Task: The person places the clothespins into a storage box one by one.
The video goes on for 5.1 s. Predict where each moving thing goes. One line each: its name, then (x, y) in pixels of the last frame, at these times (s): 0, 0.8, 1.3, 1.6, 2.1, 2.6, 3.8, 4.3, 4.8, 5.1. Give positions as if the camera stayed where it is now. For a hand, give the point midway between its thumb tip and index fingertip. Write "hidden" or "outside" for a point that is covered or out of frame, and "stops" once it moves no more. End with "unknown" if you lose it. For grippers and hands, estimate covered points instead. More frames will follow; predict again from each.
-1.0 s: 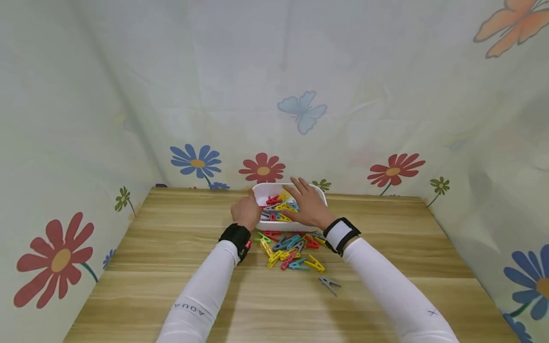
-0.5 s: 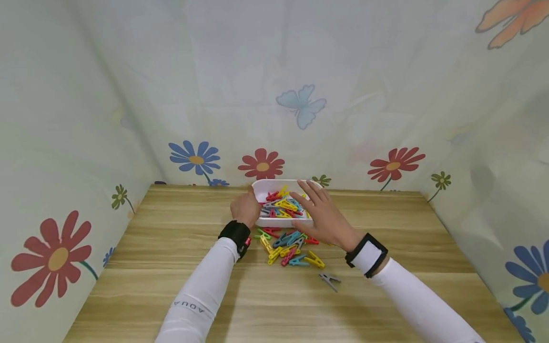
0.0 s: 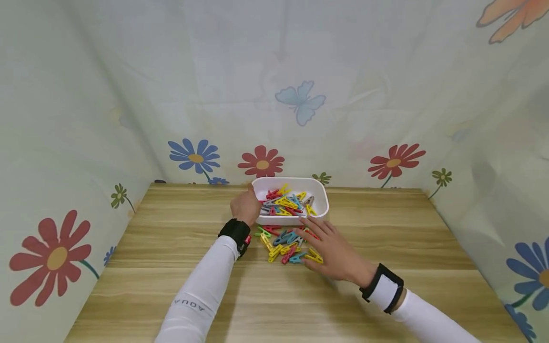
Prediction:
yellow clothespin: (314, 255) (313, 264) (313, 269) (312, 266) (311, 212) (298, 181) (297, 197) stops
right hand: (302, 243) (311, 265) (312, 267) (314, 263) (313, 215) (297, 182) (294, 185) (321, 216) (329, 257) (332, 273)

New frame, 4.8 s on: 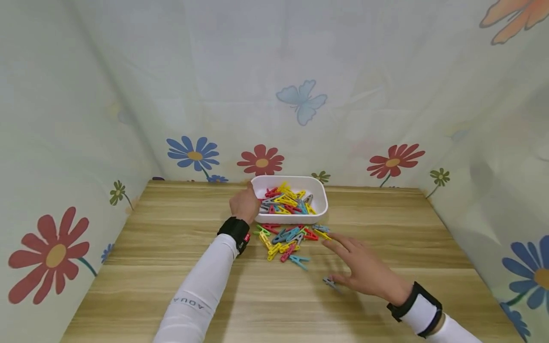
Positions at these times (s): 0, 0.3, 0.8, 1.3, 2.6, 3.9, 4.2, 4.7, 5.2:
gray clothespin: (330, 282) (330, 282) (330, 279) (321, 229) hidden hidden hidden hidden hidden
blue clothespin: (298, 260) (298, 260) (298, 260) (298, 260) (298, 260) (298, 260) (298, 260) (298, 266) (302, 244)
right hand: (328, 255) (332, 271) (331, 275) (319, 229) (290, 189) (303, 251) (300, 261) (302, 265) (305, 242)

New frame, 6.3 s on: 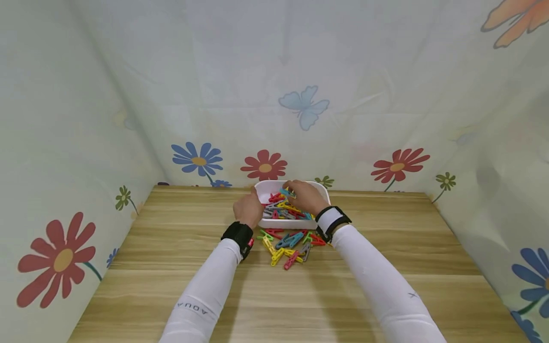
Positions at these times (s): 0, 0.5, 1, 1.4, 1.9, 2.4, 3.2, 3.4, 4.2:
red clothespin: (292, 260) (292, 260) (292, 260) (292, 260) (292, 260) (285, 274) (288, 248) (291, 225) (292, 204)
right hand: (288, 193) (290, 188) (287, 206) (283, 236) (283, 268) (285, 271) (289, 246) (292, 224) (289, 196)

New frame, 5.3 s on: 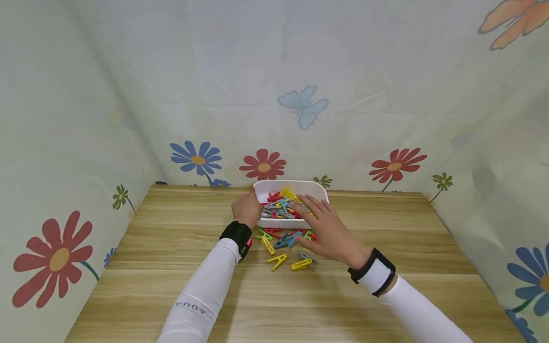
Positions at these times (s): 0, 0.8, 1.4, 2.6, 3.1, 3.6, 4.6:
yellow clothespin: (301, 265) (301, 265) (298, 269) (293, 218) (291, 196) hidden hidden
right hand: (297, 221) (302, 262) (302, 266) (299, 215) (292, 194) (299, 190) (326, 195)

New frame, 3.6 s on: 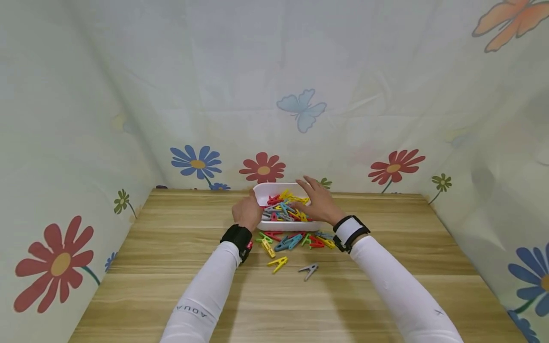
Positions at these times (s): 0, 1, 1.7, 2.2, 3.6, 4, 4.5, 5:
yellow clothespin: (278, 264) (278, 264) (278, 264) (278, 264) (282, 266) (285, 234) (281, 195) (283, 203)
left hand: (261, 198) (261, 198) (258, 191) (278, 211) (282, 268) (286, 234) (283, 199) (288, 202)
right hand: (299, 192) (325, 197) stops

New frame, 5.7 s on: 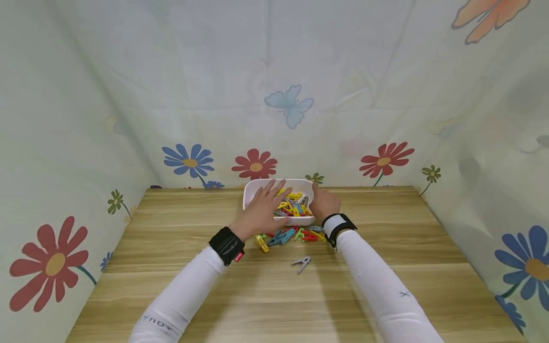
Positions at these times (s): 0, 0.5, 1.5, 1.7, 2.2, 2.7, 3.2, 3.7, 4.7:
gray clothespin: (302, 263) (302, 263) (304, 268) (303, 263) (289, 202) hidden hidden hidden hidden
left hand: (295, 204) (315, 262) (308, 280) (306, 274) (292, 212) (279, 199) (286, 197) (290, 203) (275, 247)

